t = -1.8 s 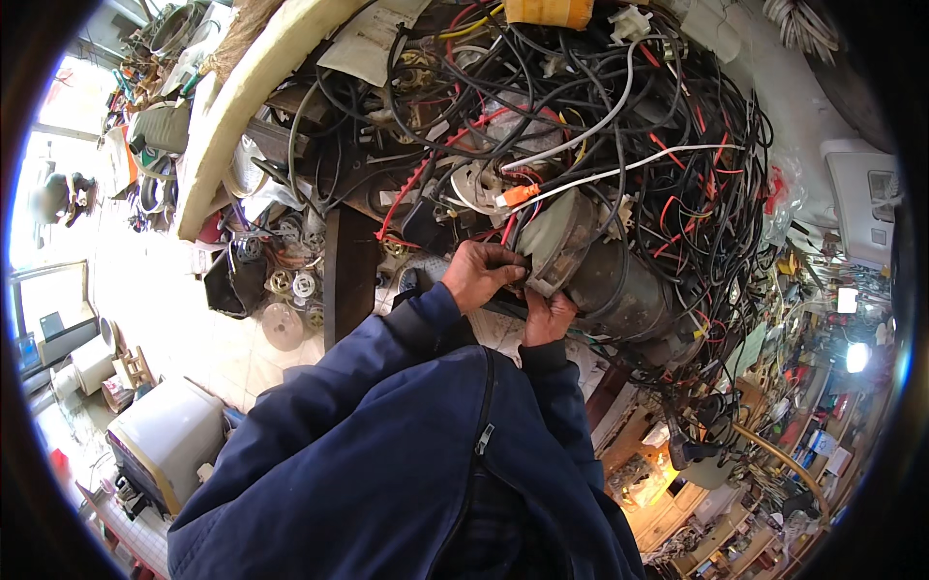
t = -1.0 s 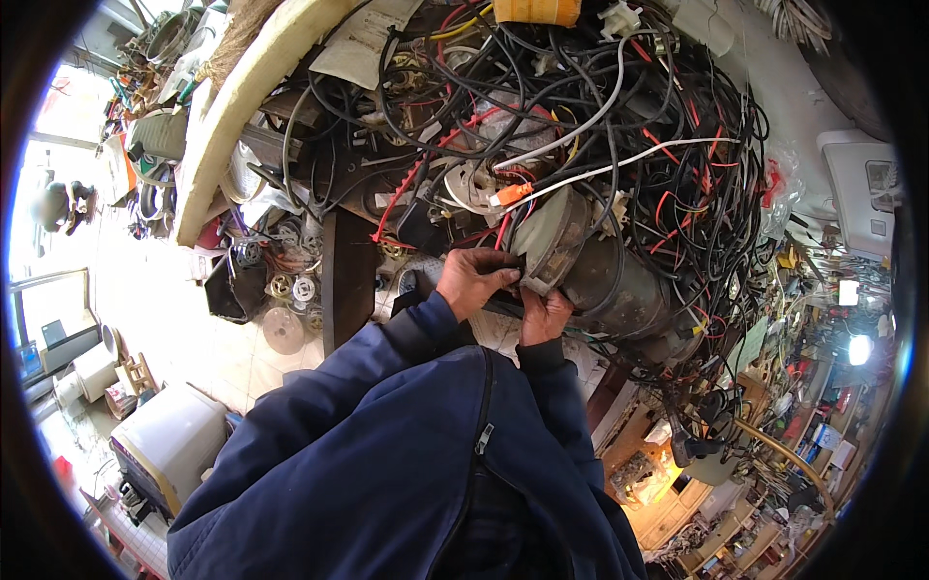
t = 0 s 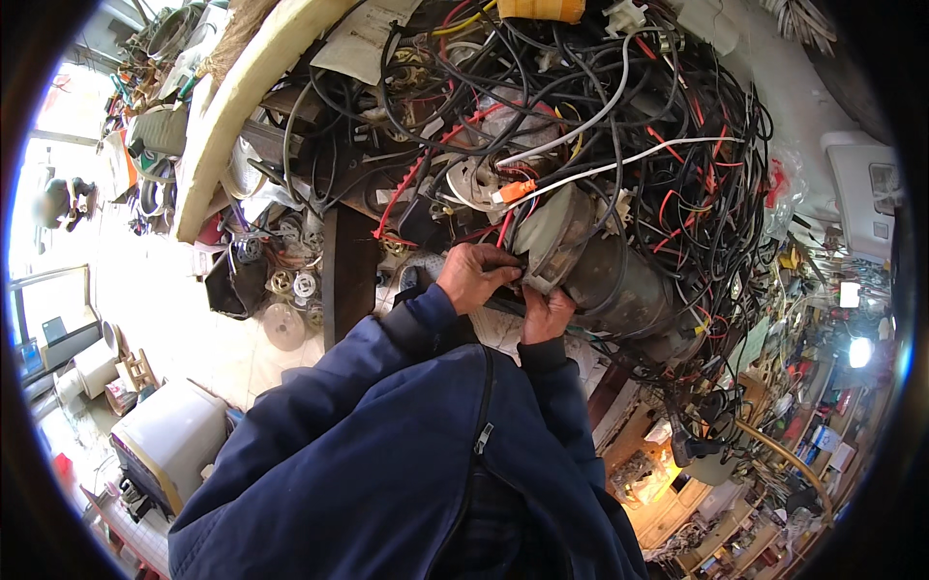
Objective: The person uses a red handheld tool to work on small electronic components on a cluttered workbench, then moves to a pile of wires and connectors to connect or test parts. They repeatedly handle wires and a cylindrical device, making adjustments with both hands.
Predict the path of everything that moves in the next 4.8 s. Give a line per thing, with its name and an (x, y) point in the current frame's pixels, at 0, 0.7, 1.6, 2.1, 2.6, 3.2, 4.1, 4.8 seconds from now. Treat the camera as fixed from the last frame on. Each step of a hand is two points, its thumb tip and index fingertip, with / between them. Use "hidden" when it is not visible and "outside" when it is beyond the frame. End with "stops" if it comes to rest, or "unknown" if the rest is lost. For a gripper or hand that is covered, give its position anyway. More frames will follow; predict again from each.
left hand: (513, 275)/(512, 267) (513, 276)/(514, 269) (515, 277)/(516, 268) (519, 279)/(519, 271) (512, 280)/(515, 268) (515, 273)/(516, 264) (514, 279)/(516, 269) (534, 271)/(534, 251)
right hand: (525, 284)/(529, 272) (526, 282)/(529, 271) (526, 282)/(529, 270) (527, 279)/(530, 268) (526, 282)/(530, 269) (525, 284)/(529, 270) (526, 282)/(531, 270) (535, 278)/(547, 261)

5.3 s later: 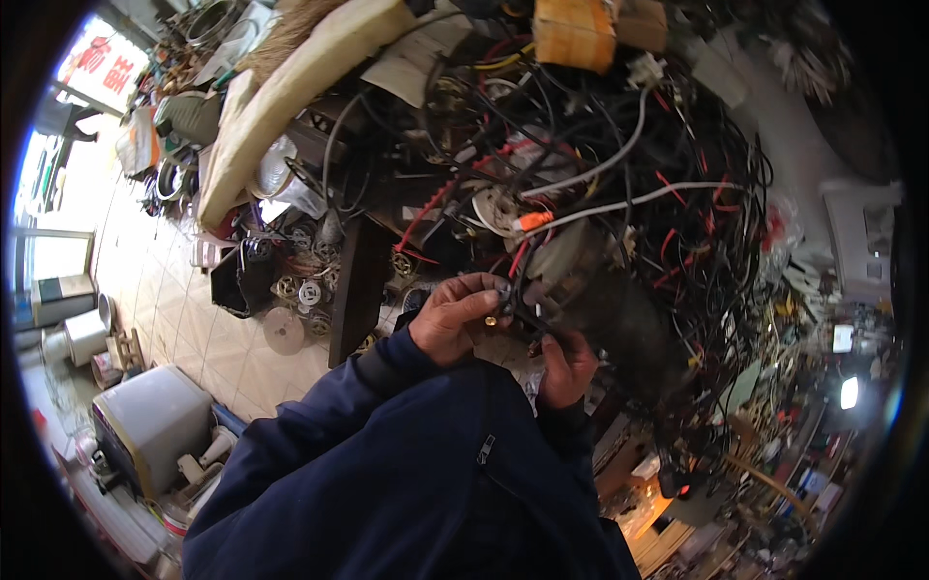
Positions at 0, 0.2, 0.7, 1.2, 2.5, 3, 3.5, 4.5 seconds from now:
small black wired connector with brass terminals: (511, 307) (523, 321) (530, 334) (531, 347) (521, 304) (518, 306) (522, 307) hidden
left hand: (496, 299)/(508, 288) (505, 312)/(522, 305) (510, 324)/(528, 320) (509, 337)/(524, 330) (521, 294)/(520, 291) stops
right hand: (552, 340)/(549, 333) (552, 348)/(556, 334) (547, 358)/(553, 342) (543, 364)/(549, 346) (532, 308)/(530, 303) (533, 310)/(531, 305) (534, 311)/(532, 311) (533, 308)/(536, 295)

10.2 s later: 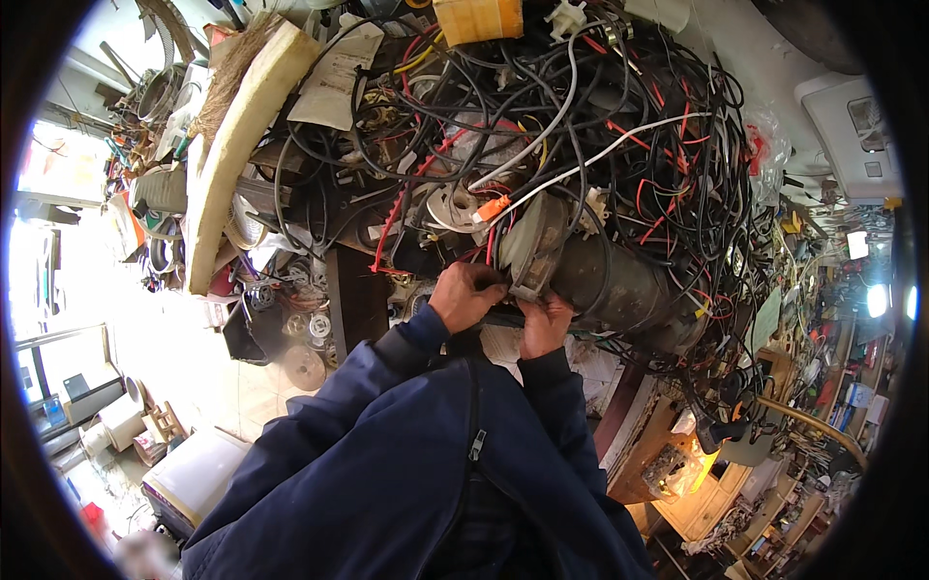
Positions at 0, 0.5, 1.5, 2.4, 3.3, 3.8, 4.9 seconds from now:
left hand: (501, 291)/(500, 284) (499, 285)/(498, 279) (499, 284)/(498, 279) (489, 295)/(490, 290) (494, 317)/(496, 305) (496, 320)/(501, 308) (502, 287)/(506, 281)
right hand: (519, 293)/(523, 277) (521, 294)/(523, 277) (518, 298)/(521, 277) (536, 311)/(531, 303) (531, 318)/(529, 309) (518, 325)/(523, 313) (520, 293)/(519, 281)

